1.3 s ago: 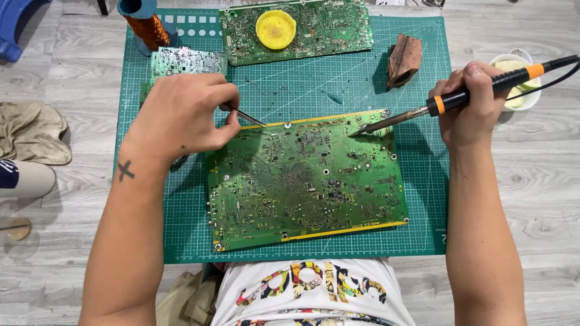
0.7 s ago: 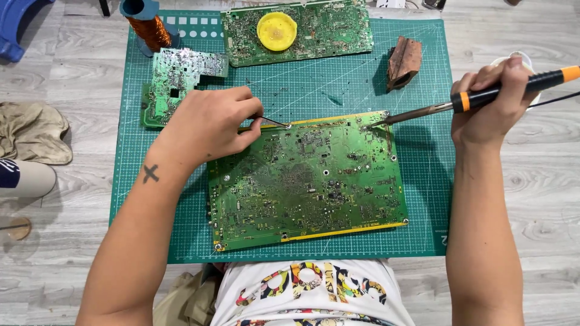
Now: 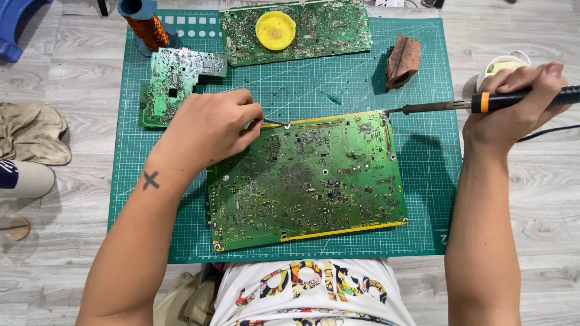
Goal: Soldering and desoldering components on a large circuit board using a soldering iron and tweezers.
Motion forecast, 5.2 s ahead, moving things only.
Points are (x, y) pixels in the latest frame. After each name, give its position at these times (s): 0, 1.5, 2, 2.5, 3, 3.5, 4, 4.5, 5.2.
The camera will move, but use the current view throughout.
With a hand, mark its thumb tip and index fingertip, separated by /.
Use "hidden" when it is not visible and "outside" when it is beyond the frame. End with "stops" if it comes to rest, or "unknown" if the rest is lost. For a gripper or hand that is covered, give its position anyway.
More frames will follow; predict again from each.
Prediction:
black and orange soldering iron: (495, 101) (425, 127) (404, 130) (403, 129) (402, 133) (404, 137) (403, 136) (404, 130) (406, 126)
metal tweezers: (266, 121) (310, 113) (282, 110) (283, 115) (282, 122) (284, 121) (285, 124) stops
large green circuit board with yellow edges: (306, 181) (301, 153) stops
left hand: (255, 118)/(246, 118) (302, 109)/(293, 109) (270, 116)/(275, 104) (270, 118)/(274, 109) (269, 123)/(274, 114) (270, 123)/(276, 114) (274, 126)/(278, 117) (274, 130)/(280, 119) (272, 130)/(280, 119)
right hand: (556, 74)/(522, 91) (463, 93)/(413, 113) (398, 134)/(397, 124) (399, 123)/(382, 122) (398, 128)/(382, 129) (397, 130)/(382, 129) (397, 127)/(382, 129) (400, 122)/(386, 123) (399, 117)/(386, 118)

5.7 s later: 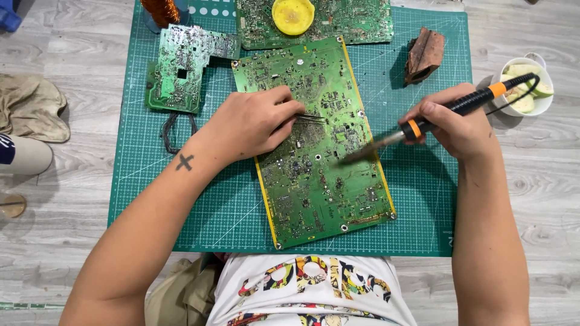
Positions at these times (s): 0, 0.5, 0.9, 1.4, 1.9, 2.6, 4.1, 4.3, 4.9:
metal tweezers: (304, 117) (303, 119) (301, 148) (302, 150) (304, 151) (301, 150) (303, 140) (303, 140) (303, 146)
left hand: (289, 117)/(297, 107) (288, 121)/(296, 108) (293, 145)/(300, 142) (290, 148)/(293, 145) (292, 148)/(297, 145) (296, 149)/(295, 146) (292, 139)/(290, 134) (292, 138)/(289, 134) (291, 142)/(288, 139)
right hand: (424, 111)/(409, 114) (425, 108)/(411, 113) (430, 108)/(414, 111) (424, 111)/(411, 113) (425, 109)/(411, 111) (430, 107)/(415, 111) (432, 110)/(414, 110) (435, 115)/(417, 116) (437, 113)/(420, 113)

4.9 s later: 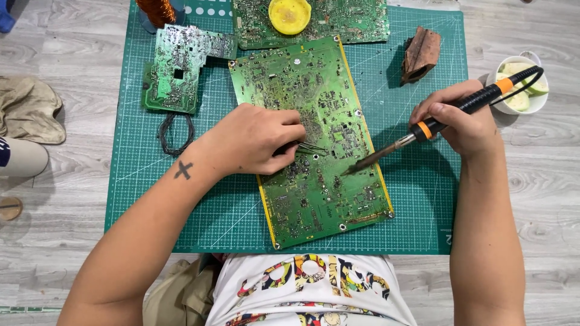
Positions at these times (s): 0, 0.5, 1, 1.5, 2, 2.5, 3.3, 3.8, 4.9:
black and orange soldering iron: (438, 122) (436, 123) (432, 122) (428, 121) (427, 121) (424, 124) stops
left hand: (290, 141)/(287, 138) (287, 145)/(287, 140) (284, 145)/(279, 143) (286, 147)/(280, 142) (284, 146)/(278, 141) (284, 148)/(281, 142) (287, 146)/(278, 147) (288, 147)/(279, 148) (295, 148)/(285, 143)
right hand: (436, 112)/(419, 112) (434, 109)/(420, 113) (429, 109)/(414, 113) (426, 110)/(410, 110) (424, 110)/(408, 111) (423, 113)/(405, 115) (419, 113)/(403, 113) stops

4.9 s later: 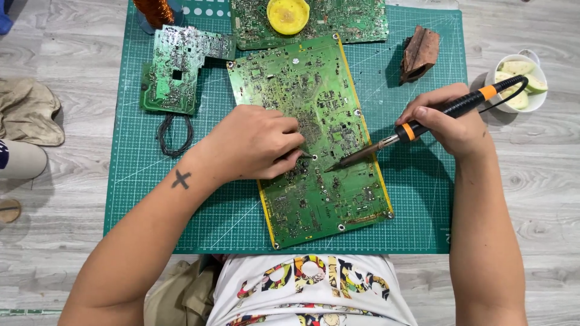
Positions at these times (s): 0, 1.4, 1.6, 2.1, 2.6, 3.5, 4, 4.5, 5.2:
black and orange soldering iron: (422, 126) (421, 125) (420, 127) (410, 130) (410, 129) (409, 138) (409, 132) (409, 133) (411, 140)
metal tweezers: (300, 156) (294, 153) (299, 144) (299, 140) (291, 134) stops
left hand: (295, 148)/(284, 144) (293, 149)/(280, 144) (295, 139)/(277, 141) (296, 137)/(272, 138) (275, 136)/(263, 134) stops
right hand: (419, 116)/(401, 117) (417, 117)/(400, 119) (416, 119)/(400, 117) (408, 124)/(392, 120) (408, 122)/(391, 119) (402, 132)/(390, 133) (403, 128)/(389, 124) (403, 128)/(389, 126) (405, 136)/(393, 137)

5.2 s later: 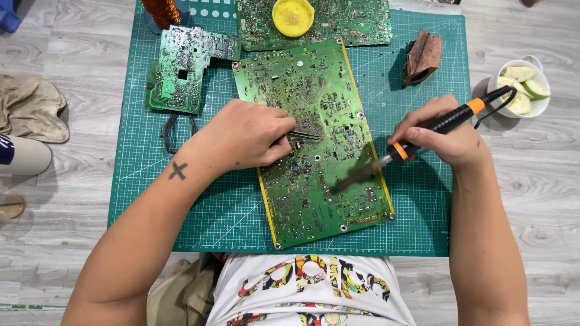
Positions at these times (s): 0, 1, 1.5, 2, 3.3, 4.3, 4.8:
metal tweezers: (297, 134) (297, 134) (297, 133) (298, 133) (296, 142) (299, 153) (298, 148)
left hand: (280, 135)/(268, 135) (279, 135)/(269, 136) (281, 135)/(269, 135) (282, 135)/(270, 135) (284, 136)/(270, 143) (296, 145)/(272, 149) (292, 143)/(277, 142)
right hand: (408, 138)/(395, 139) (405, 136)/(389, 129) (405, 141)/(392, 140) stops

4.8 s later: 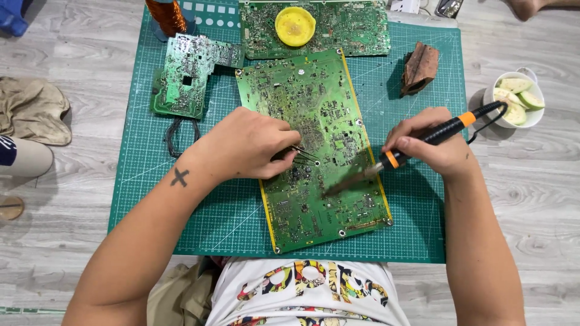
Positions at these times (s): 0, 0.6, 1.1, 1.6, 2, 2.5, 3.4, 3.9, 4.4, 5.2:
black and orange soldering iron: (405, 152) (406, 156) (410, 144) (401, 155) (403, 149) (404, 153) (431, 140) (463, 121) (454, 122) (440, 128)
metal tweezers: (298, 151) (293, 146) (294, 139) (295, 142) (295, 142) (295, 142) (292, 152) (297, 155) (301, 164) (263, 75)
left hand: (292, 147)/(277, 145) (288, 143)/(273, 146) (284, 139)/(271, 139) (287, 142)/(272, 140) (286, 141)/(271, 141) (285, 141)/(273, 140) (285, 150)/(272, 149) (288, 150)/(273, 153) (290, 158)/(274, 159) (252, 84)/(245, 74)
right hand: (399, 138)/(389, 148) (398, 143)/(389, 152) (406, 139)/(392, 136) (396, 152)/(384, 151) (398, 146)/(385, 142) (399, 148)/(388, 148) (433, 124)/(423, 128) (490, 93)/(477, 99) (474, 96)/(470, 109) (454, 110)/(437, 121)

